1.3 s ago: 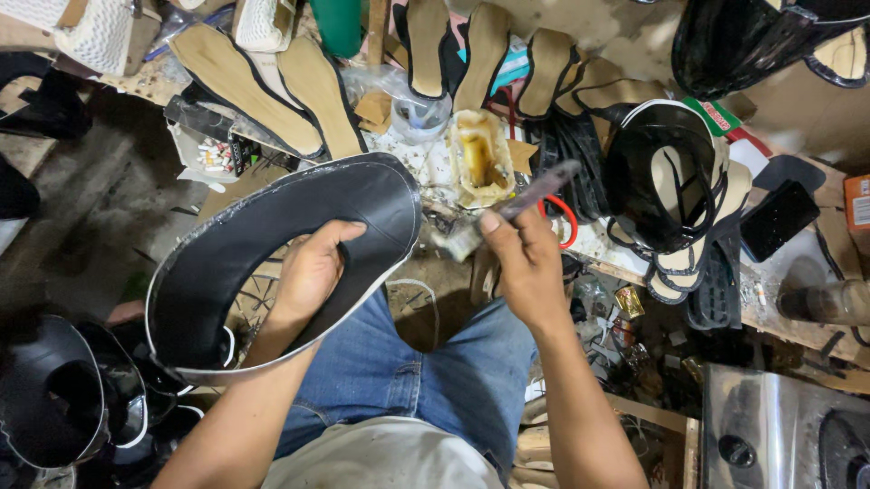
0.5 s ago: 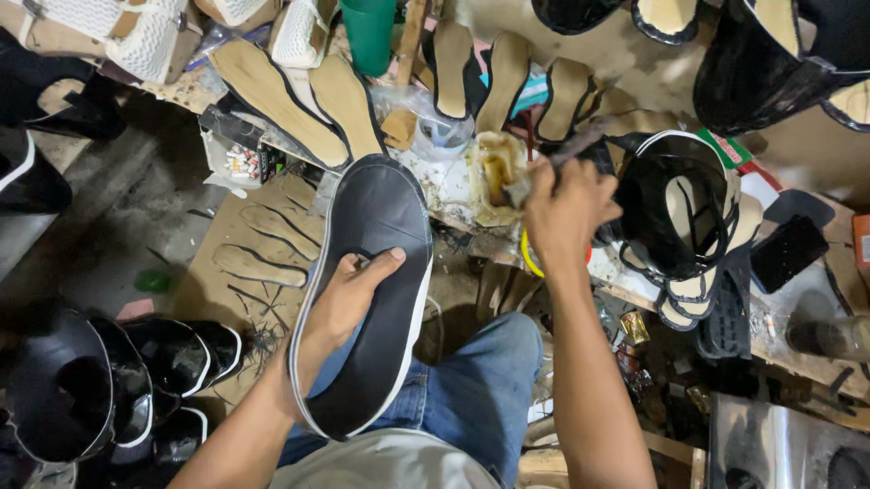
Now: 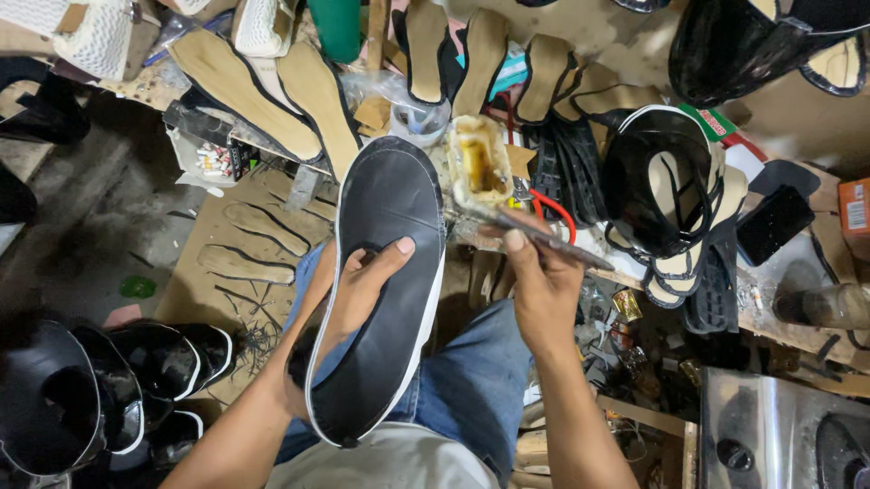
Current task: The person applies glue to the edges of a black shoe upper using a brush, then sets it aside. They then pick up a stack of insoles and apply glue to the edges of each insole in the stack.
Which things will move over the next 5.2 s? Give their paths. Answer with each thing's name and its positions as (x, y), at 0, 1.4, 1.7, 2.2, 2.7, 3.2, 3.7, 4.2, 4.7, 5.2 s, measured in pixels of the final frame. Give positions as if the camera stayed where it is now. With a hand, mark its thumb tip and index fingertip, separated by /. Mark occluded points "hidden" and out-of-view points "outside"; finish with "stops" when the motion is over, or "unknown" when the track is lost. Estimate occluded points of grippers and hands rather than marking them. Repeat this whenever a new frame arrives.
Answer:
black shoe upper with white trim: (378, 278) (349, 213) (380, 223) (376, 212) (376, 259) (336, 218) (385, 209) (374, 196) (353, 177) (391, 229)
glue brush: (541, 238) (544, 163) (541, 210) (508, 245) (515, 155) (559, 164) (536, 220) (492, 280) (486, 292) (531, 238)
left hand: (405, 246)/(408, 240) (385, 233)/(369, 250) (408, 232)/(381, 252) (390, 223)/(368, 244) (363, 264)/(364, 232) (363, 239)/(350, 230) (408, 243)/(405, 244) (375, 220)/(388, 222) (380, 222)/(372, 226) (401, 259)/(404, 236)
right hand: (506, 237)/(497, 220) (525, 182)/(514, 186) (515, 216)/(506, 198) (498, 249)/(492, 251) (499, 170)/(510, 171) (534, 178)/(536, 189) (511, 224)/(504, 208) (479, 296)/(480, 284) (475, 304)/(462, 278) (510, 246)/(506, 225)

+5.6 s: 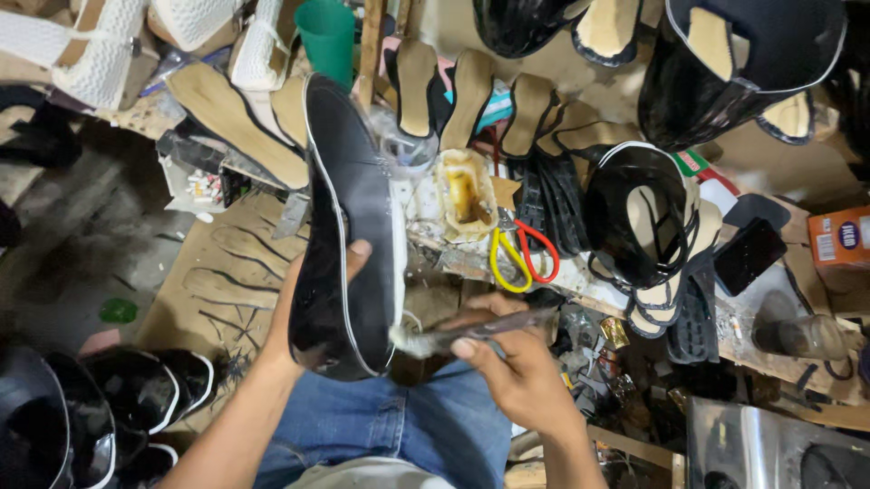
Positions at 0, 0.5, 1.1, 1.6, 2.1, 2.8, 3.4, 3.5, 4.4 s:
black shoe upper with white trim: (348, 231) (358, 205) (455, 190) (421, 145) (438, 88) stops
glue brush: (476, 330) (478, 284) (542, 274) (537, 233) (533, 241) (532, 239) (526, 243) (526, 243) hidden
black shoe upper with white trim: (636, 213) (636, 213) (636, 213) (636, 213) (636, 213) (636, 213) (643, 222) (648, 214) (505, 307)
left hand: (361, 250)/(353, 250) (387, 235)/(365, 205) (398, 281)/(407, 241) (343, 212)/(373, 201) (387, 84)/(410, 92) (520, 193)/(534, 184) (636, 257)/(624, 240) (648, 253)/(637, 238) (381, 289)/(386, 266)
right hand: (462, 340)/(452, 319) (406, 351)/(507, 252) (487, 311)/(567, 263) (521, 250)/(540, 214) (513, 247)/(536, 210) (512, 250)/(537, 211) (506, 248)/(532, 201) (506, 249)/(532, 201) (520, 251)/(538, 217)

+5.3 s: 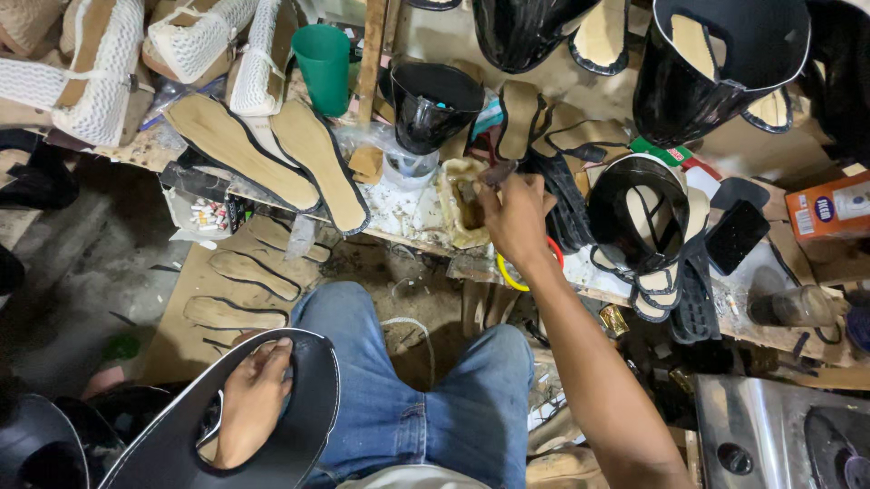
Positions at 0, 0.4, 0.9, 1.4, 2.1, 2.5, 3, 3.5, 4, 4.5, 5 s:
glue brush: (492, 179) (483, 183) (510, 175) (554, 210) (512, 269) (513, 271) (486, 190) (535, 207) (520, 251) (502, 272) (488, 198)
black shoe upper with white trim: (231, 414) (278, 416) (236, 402) (288, 368) (412, 296) (417, 319) (355, 333) (384, 307) (424, 308) (404, 333) (372, 350)
left hand: (283, 346)/(289, 348) (287, 345)/(282, 341) (282, 334)/(285, 315) (373, 298)/(363, 262) (411, 285)/(406, 244) (397, 281)/(393, 245) (372, 312)/(357, 261) (387, 290)/(378, 246) (412, 261)/(412, 226) (404, 261)/(401, 226) (381, 285)/(356, 241)
right hand: (478, 189)/(485, 183) (471, 197)/(484, 192) (499, 178)/(508, 187) (541, 207)/(536, 217) (498, 276)/(496, 257) (485, 283)/(486, 273) (474, 205)/(485, 202) (525, 207)/(531, 223) (504, 261)/(498, 244) (488, 276)/(490, 265) (488, 203)/(495, 197)

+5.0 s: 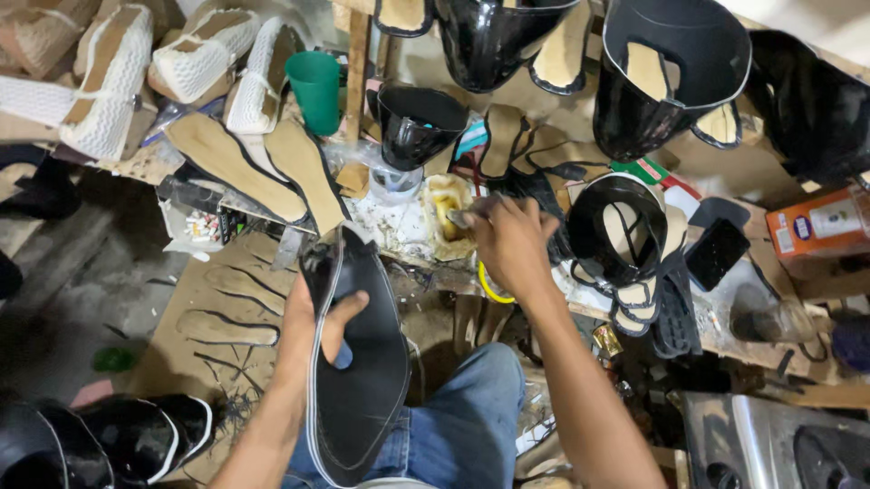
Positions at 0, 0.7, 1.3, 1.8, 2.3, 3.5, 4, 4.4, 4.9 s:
glue brush: (472, 213) (480, 192) (476, 193) (529, 253) (502, 270) (489, 260) (464, 200) (491, 199) (508, 250)
black shoe upper with white trim: (355, 360) (358, 359) (354, 320) (397, 317) (403, 347) (405, 317) (343, 330) (353, 332) (381, 305)
left hand: (366, 296)/(343, 254) (367, 316)/(346, 270) (371, 313)/(357, 261) (401, 278)/(395, 246) (410, 269)/(412, 248) (402, 285)/(388, 257) (355, 309)/(321, 283) (366, 303)/(353, 282) (395, 278)/(401, 260)
right hand: (471, 219)/(479, 213) (467, 202)/(474, 209) (467, 203)/(478, 208) (518, 251)/(509, 262) (495, 280)/(494, 265) (445, 288)/(479, 233) (454, 214)/(468, 214) (481, 198)/(493, 206) (500, 256)/(492, 256)

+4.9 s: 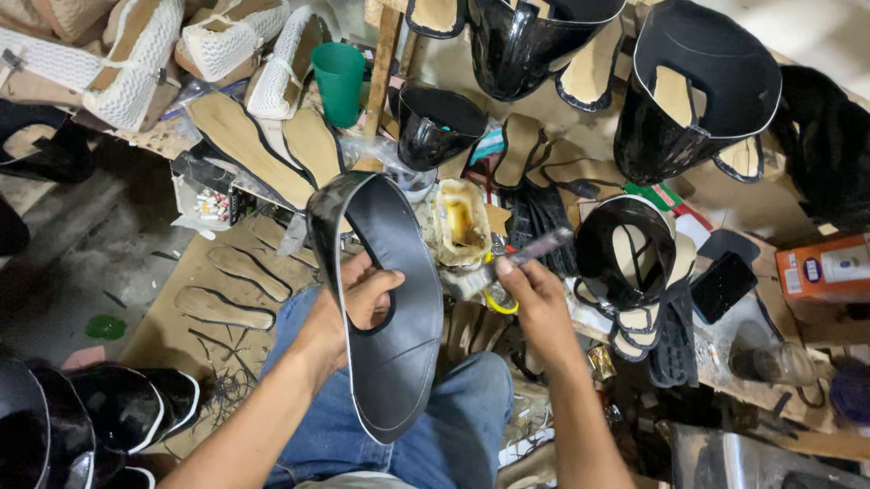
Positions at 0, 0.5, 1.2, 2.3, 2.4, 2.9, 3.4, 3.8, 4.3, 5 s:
glue brush: (514, 261) (492, 267) (492, 277) (527, 217) (517, 231) (507, 276) (476, 324) (443, 288) (469, 321) (514, 206)
black shoe upper with white trim: (381, 302) (388, 318) (361, 299) (323, 297) (334, 295) (355, 294) (283, 278) (305, 297) (243, 286) (286, 350)
left hand: (398, 277)/(405, 259) (404, 300)/(399, 298) (384, 266)/(381, 264) (363, 282)/(367, 293) (375, 279)/(382, 291) (403, 283)/(404, 313) (340, 247)/(356, 270) (363, 285)/(357, 308) (299, 242)/(322, 258) (333, 296)/(325, 321)
right hand: (505, 266)/(497, 265) (482, 273)/(477, 259) (479, 281)/(478, 276) (505, 229)/(509, 232) (502, 245)/(498, 250) (488, 286)/(481, 275) (471, 328)/(466, 318) (448, 303)/(430, 278) (460, 328)/(450, 315) (489, 221)/(502, 224)

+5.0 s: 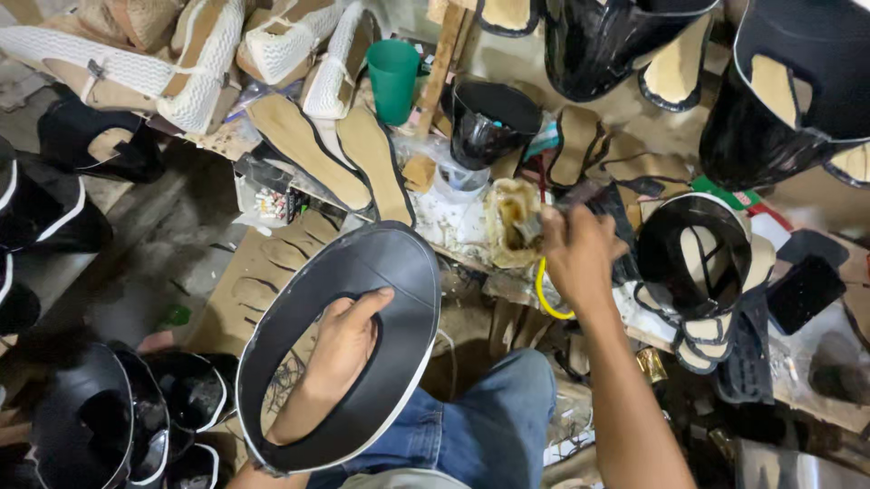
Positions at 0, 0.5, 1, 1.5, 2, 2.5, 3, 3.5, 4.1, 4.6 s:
glue brush: (568, 204) (579, 273) (578, 292) (518, 307) (517, 206) (572, 207) (544, 283) (559, 273) (565, 187) (551, 276)
black shoe upper with white trim: (340, 346) (360, 344) (350, 339) (317, 311) (365, 316) (380, 313) (407, 303) (363, 276) (364, 298) (401, 266)
left hand: (384, 294)/(376, 319) (418, 308)/(407, 324) (403, 294)/(410, 300) (364, 256)/(391, 259) (398, 299)/(394, 313) (419, 285)/(399, 312) (430, 272)/(418, 299) (400, 256)/(398, 255) (402, 302)/(398, 286) (440, 279)/(418, 290)
right hand: (542, 219)/(554, 223) (551, 278)/(542, 265) (549, 295)/(540, 282) (526, 301)/(510, 301) (517, 223)/(522, 223) (556, 215)/(555, 219) (531, 291)/(520, 277) (533, 281)/(527, 274) (543, 203)/(549, 206) (531, 284)/(527, 264)

